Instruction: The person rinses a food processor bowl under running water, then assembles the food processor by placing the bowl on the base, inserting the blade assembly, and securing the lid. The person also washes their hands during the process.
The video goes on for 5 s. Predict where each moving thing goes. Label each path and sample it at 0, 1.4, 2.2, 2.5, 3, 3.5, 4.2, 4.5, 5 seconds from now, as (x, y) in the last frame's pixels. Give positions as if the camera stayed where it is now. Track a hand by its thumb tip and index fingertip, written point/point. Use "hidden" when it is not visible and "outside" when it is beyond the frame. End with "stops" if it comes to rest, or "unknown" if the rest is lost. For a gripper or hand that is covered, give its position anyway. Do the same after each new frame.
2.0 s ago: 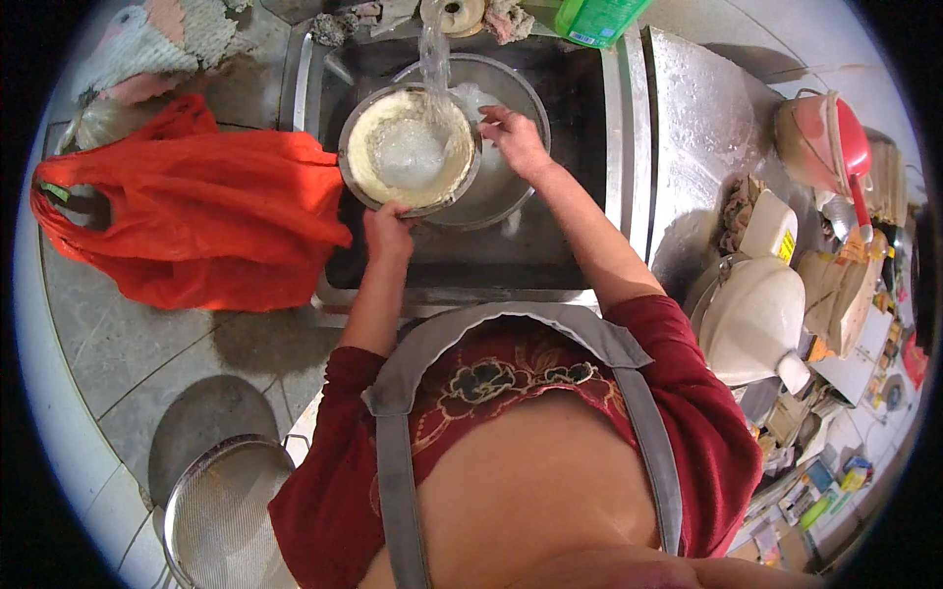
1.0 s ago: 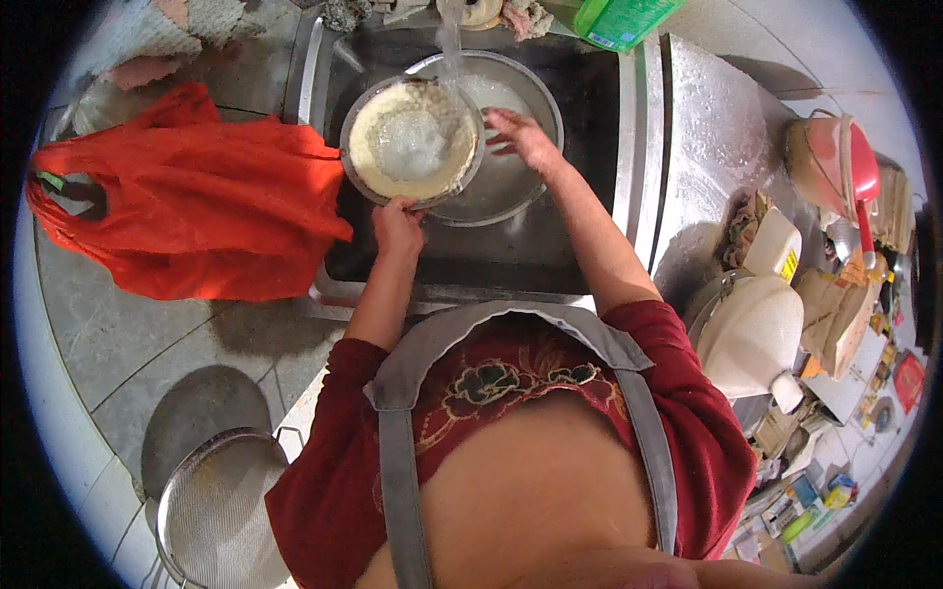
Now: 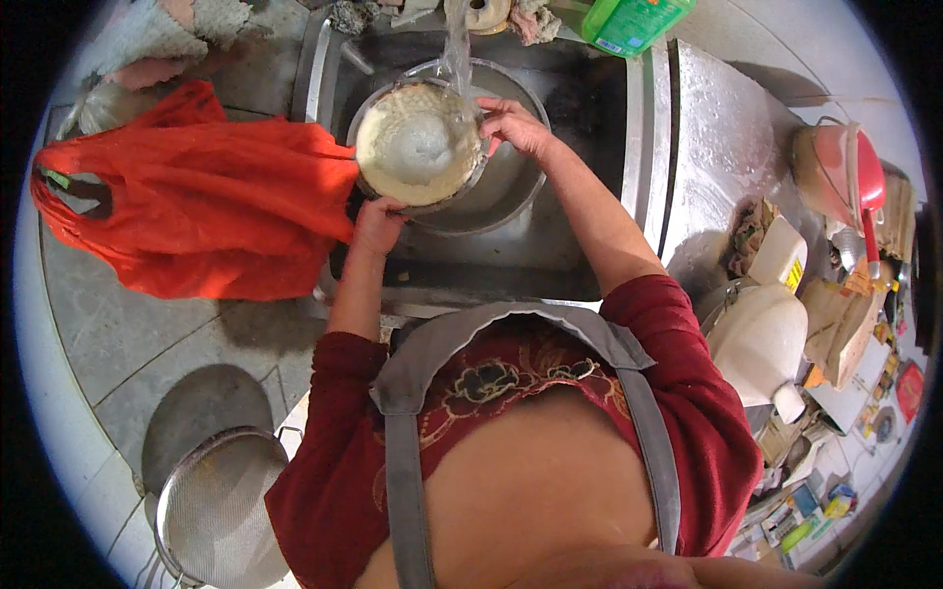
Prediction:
left hand: (396, 202)/(400, 186) (395, 192)/(400, 177) (396, 204)/(392, 186) (410, 201)/(402, 185) (399, 199)/(403, 181) (418, 201)/(416, 184) (433, 190)/(427, 170) (426, 187)/(426, 166) (389, 196)/(389, 178)
right hand: (481, 132)/(473, 108) (478, 129)/(463, 97) (468, 114)/(457, 96) (470, 122)/(459, 102) (463, 104)/(450, 87) (464, 98)/(454, 86) (470, 122)/(461, 102) (469, 110)/(459, 89) (462, 109)/(450, 96)

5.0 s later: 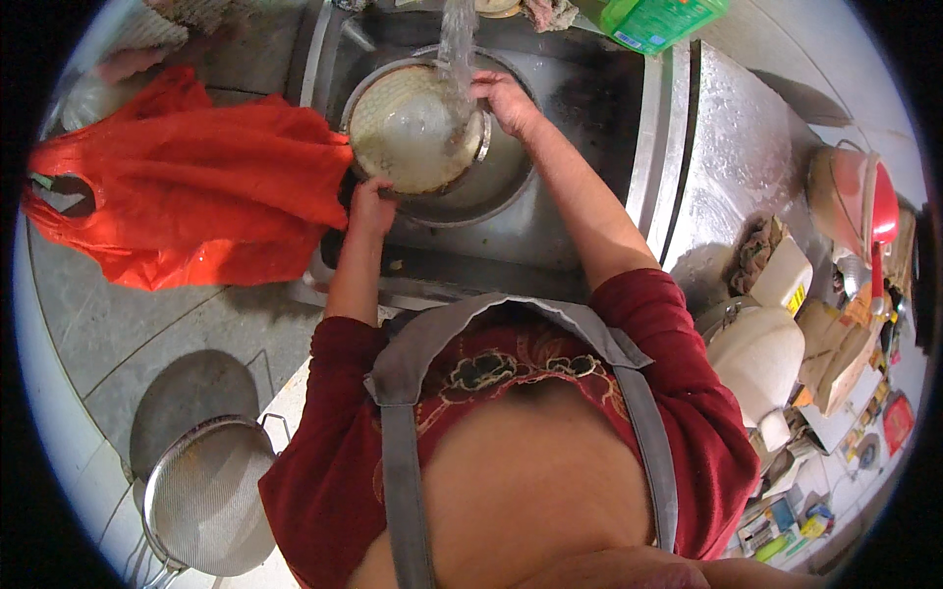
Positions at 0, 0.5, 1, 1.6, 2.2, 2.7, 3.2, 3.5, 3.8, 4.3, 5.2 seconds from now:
conical perforated metal filter bowl: (417, 128) (407, 121) (417, 105) (424, 103) (405, 106) (427, 93) (433, 125) (441, 146) (467, 148) (506, 134) (532, 99)
round metal basin: (488, 174) (488, 174) (488, 174) (488, 174) (488, 174) (488, 174) (489, 165) (485, 151) (480, 150) (485, 205) (485, 205)
left hand: (385, 178)/(386, 160) (403, 179)/(401, 167) (428, 154)/(429, 143) (405, 152)/(406, 136) (409, 160)/(406, 141) (431, 149)/(429, 129) (420, 182)/(420, 162) (420, 202)/(423, 184) (432, 205)/(442, 189) (445, 173)/(463, 166) (466, 64)/(469, 61)
right hand: (466, 93)/(455, 79) (462, 90)/(452, 77) (471, 114)/(463, 92) (479, 89)/(464, 65) (460, 107)/(455, 74) (486, 111)/(486, 72) (534, 127)/(554, 110) (543, 148)/(561, 132) (558, 153)/(568, 140) (593, 112)/(592, 109) (562, 156)/(583, 138)

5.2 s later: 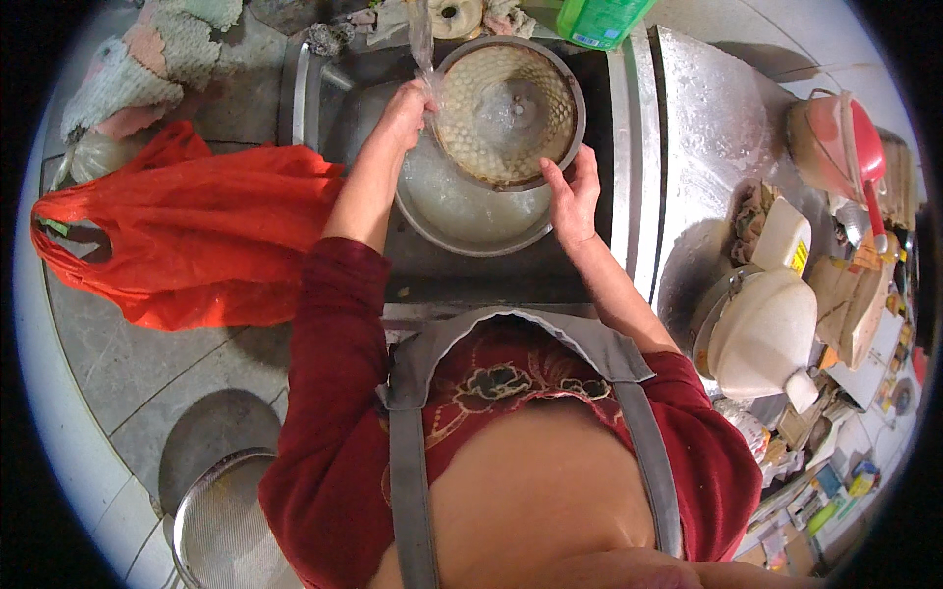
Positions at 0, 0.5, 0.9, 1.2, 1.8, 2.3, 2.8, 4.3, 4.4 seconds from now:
conical perforated metal filter bowl: (505, 113) (498, 136) (483, 157) (467, 170) (428, 164) (401, 132) (444, 122) (436, 122) (434, 125)
left hand: (439, 91)/(441, 88) (435, 134)/(441, 106) (420, 174)/(426, 157) (413, 193)/(411, 174) (413, 208)/(386, 168) (395, 203)/(385, 179) (399, 168)/(395, 154) (390, 160)/(390, 136) (389, 165)/(390, 142)
right hand: (542, 163)/(560, 143) (544, 177)/(556, 157) (550, 172)/(545, 162) (542, 162)/(550, 156) (471, 152)/(465, 147) (442, 91)/(439, 80) (496, 96)/(502, 87) (508, 122)/(499, 106) (505, 117)/(495, 101)

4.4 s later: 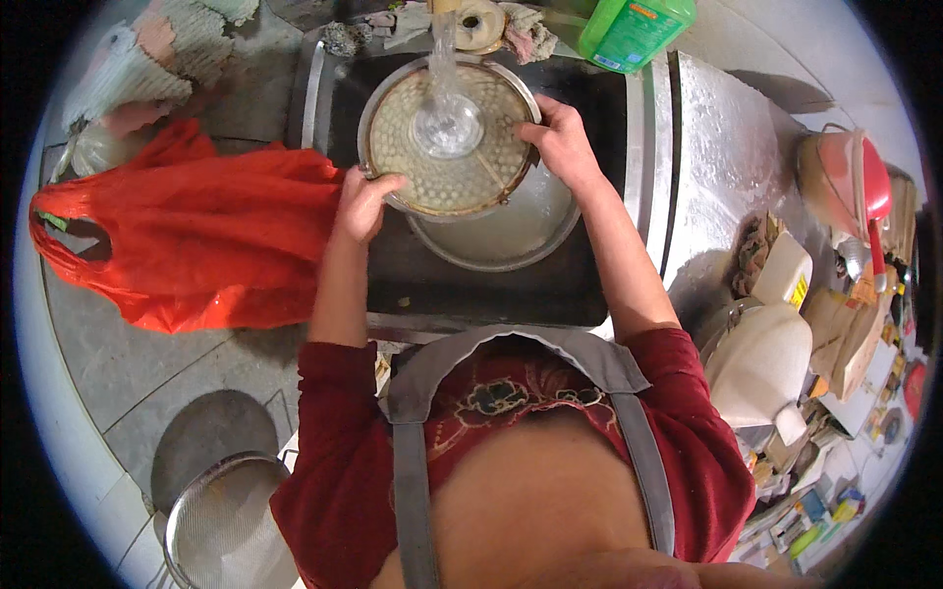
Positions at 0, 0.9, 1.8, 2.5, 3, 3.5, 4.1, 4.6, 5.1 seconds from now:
conical perforated metal filter bowl: (449, 137) (406, 126) (507, 148) (482, 179) (468, 183) (449, 180) (445, 198) (478, 173) (724, 229)
beige grooved grinding disc: (477, 25) (477, 25) (477, 25) (477, 25) outside (550, 72) (557, 125) (681, 248) (669, 450)
orange grinding disc with dark center: hidden hidden hidden hidden hidden (542, 69) (557, 123) (690, 256) (668, 450)
left hand: (401, 175)/(403, 151) (421, 183)/(406, 168) (464, 198)/(466, 183) (431, 223)/(427, 196) (425, 233)/(415, 211) (423, 261)/(421, 250) (422, 275)/(415, 270) (449, 258)/(445, 246) (643, 304)/(658, 252)
right hand: (521, 135)/(512, 117) (476, 156)/(482, 127) unknown

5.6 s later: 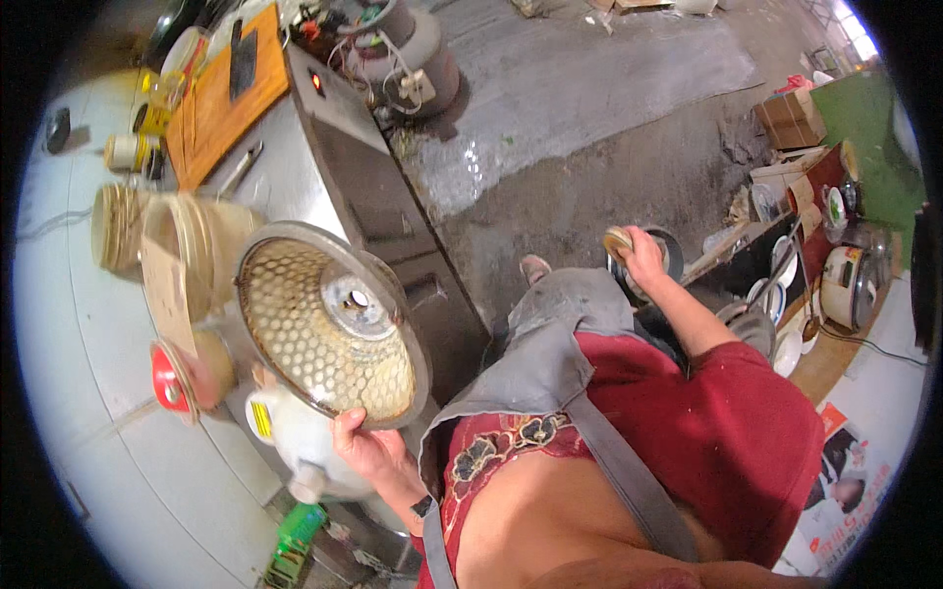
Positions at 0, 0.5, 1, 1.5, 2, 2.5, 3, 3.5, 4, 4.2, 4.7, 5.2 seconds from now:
conical perforated metal filter bowl: (333, 324) (461, 303) (487, 278) (397, 214) (302, 71) (298, 42) (317, 44) (350, 6) (339, 21) (342, 25) stops
beige grooved grinding disc: (619, 244) (784, 242) (773, 285) (762, 141) outside outside outside outside (377, 5) (377, 7) (375, 12) (350, 2)
orange grinding disc with dark center: (616, 246) (751, 239) (750, 201) (745, 161) (620, 4) outside outside outside (394, 13) (394, 15) (389, 18) (360, 5)
left hand: (353, 411)/(349, 396) (541, 491)/(489, 423) (582, 469)/(553, 417) (417, 290)/(408, 279) (286, 73)/(288, 75) (283, 40)/(286, 40) (306, 38)/(308, 43) (335, 1)/(338, 8) (332, 13)/(331, 18) (331, 21)/(332, 26) (322, 28)/(318, 36) (317, 28)/(313, 34)
right hand: (625, 253)/(627, 234) (755, 250)/(760, 231) (761, 278)/(762, 268) (747, 153)/(750, 143) outside outside outside outside (391, 10)/(398, 17) (390, 12)/(398, 19) (386, 15)/(393, 21) (358, 1)/(366, 8)

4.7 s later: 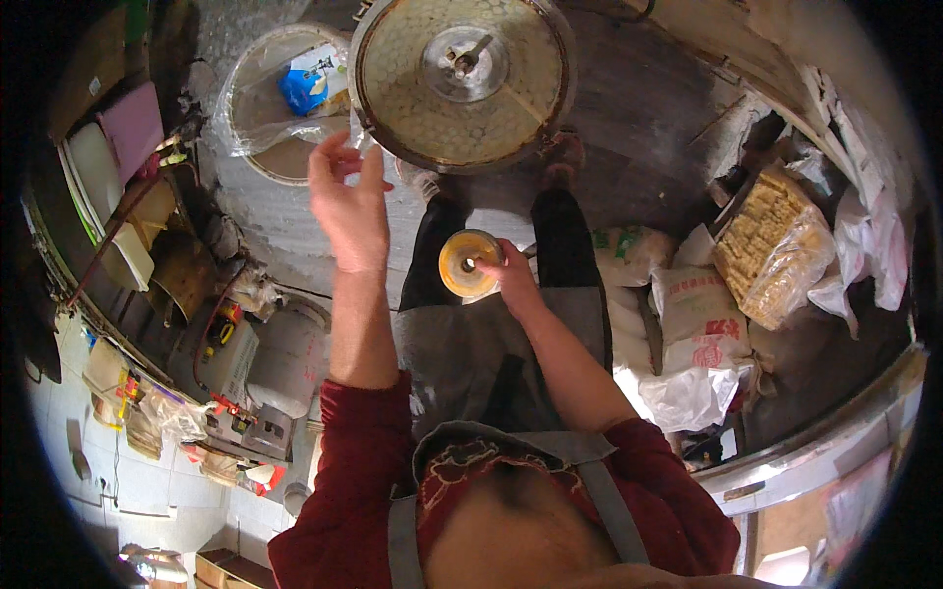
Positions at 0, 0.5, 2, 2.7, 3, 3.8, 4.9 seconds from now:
beige grooved grinding disc: (471, 264) (481, 253) (397, 117) (441, 123) (421, 110) (415, 106) (430, 90)
orange grinding disc with dark center: (471, 264) (481, 250) (425, 38) (464, 46) (490, 11) (482, 18) (460, 14)
left hand: (383, 146)/(359, 132) (377, 125)/(357, 113) (324, 102)/(406, 40) (380, 95)/(467, 39) (362, 83)/(428, 11) (369, 69)/(459, 42) (399, 49)/(436, 25)
right hand: (476, 262)/(479, 244) (492, 251)/(496, 221) (428, 170)/(389, 54) (483, 27)/(482, 12) outside (518, 0)/outside (485, 4)/outside

